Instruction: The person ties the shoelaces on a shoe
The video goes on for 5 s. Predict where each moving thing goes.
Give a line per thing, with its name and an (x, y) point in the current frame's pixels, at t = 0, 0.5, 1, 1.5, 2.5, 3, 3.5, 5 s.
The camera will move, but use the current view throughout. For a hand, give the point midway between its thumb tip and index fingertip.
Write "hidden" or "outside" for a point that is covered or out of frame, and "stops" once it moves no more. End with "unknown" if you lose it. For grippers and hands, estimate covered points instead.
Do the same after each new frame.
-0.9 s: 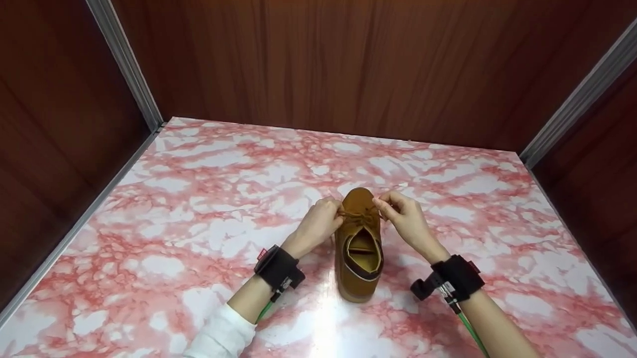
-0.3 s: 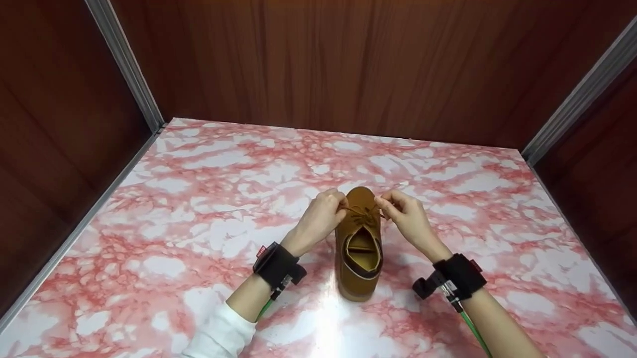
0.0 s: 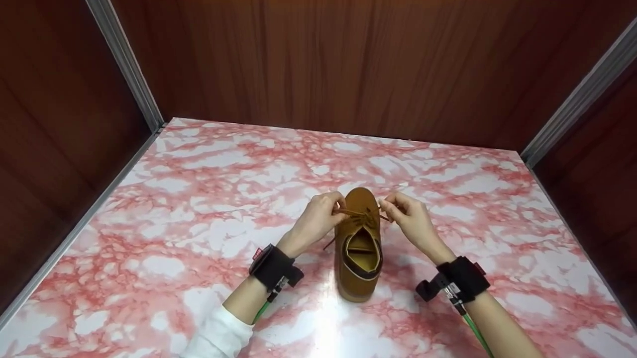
left hand: (350, 209) (351, 216) (347, 216) (344, 218) (341, 220) (339, 220) (335, 228) (333, 229)
right hand: (387, 203) (394, 207) (397, 210) (401, 212) (401, 213) stops

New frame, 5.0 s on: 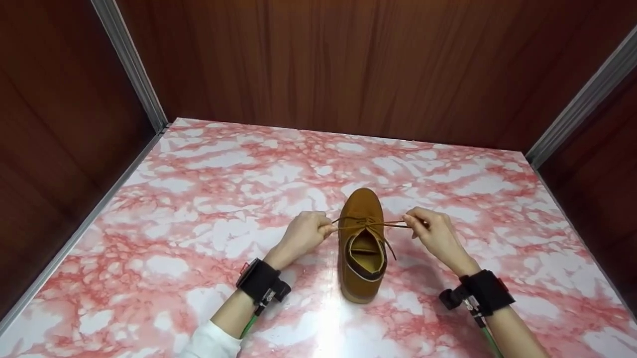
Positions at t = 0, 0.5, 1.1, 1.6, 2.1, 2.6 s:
left hand: (336, 230) (335, 230) (364, 215) (370, 219) (372, 219) (366, 216)
right hand: (408, 217) (409, 218) (400, 214) (383, 216) (377, 220) (376, 219)

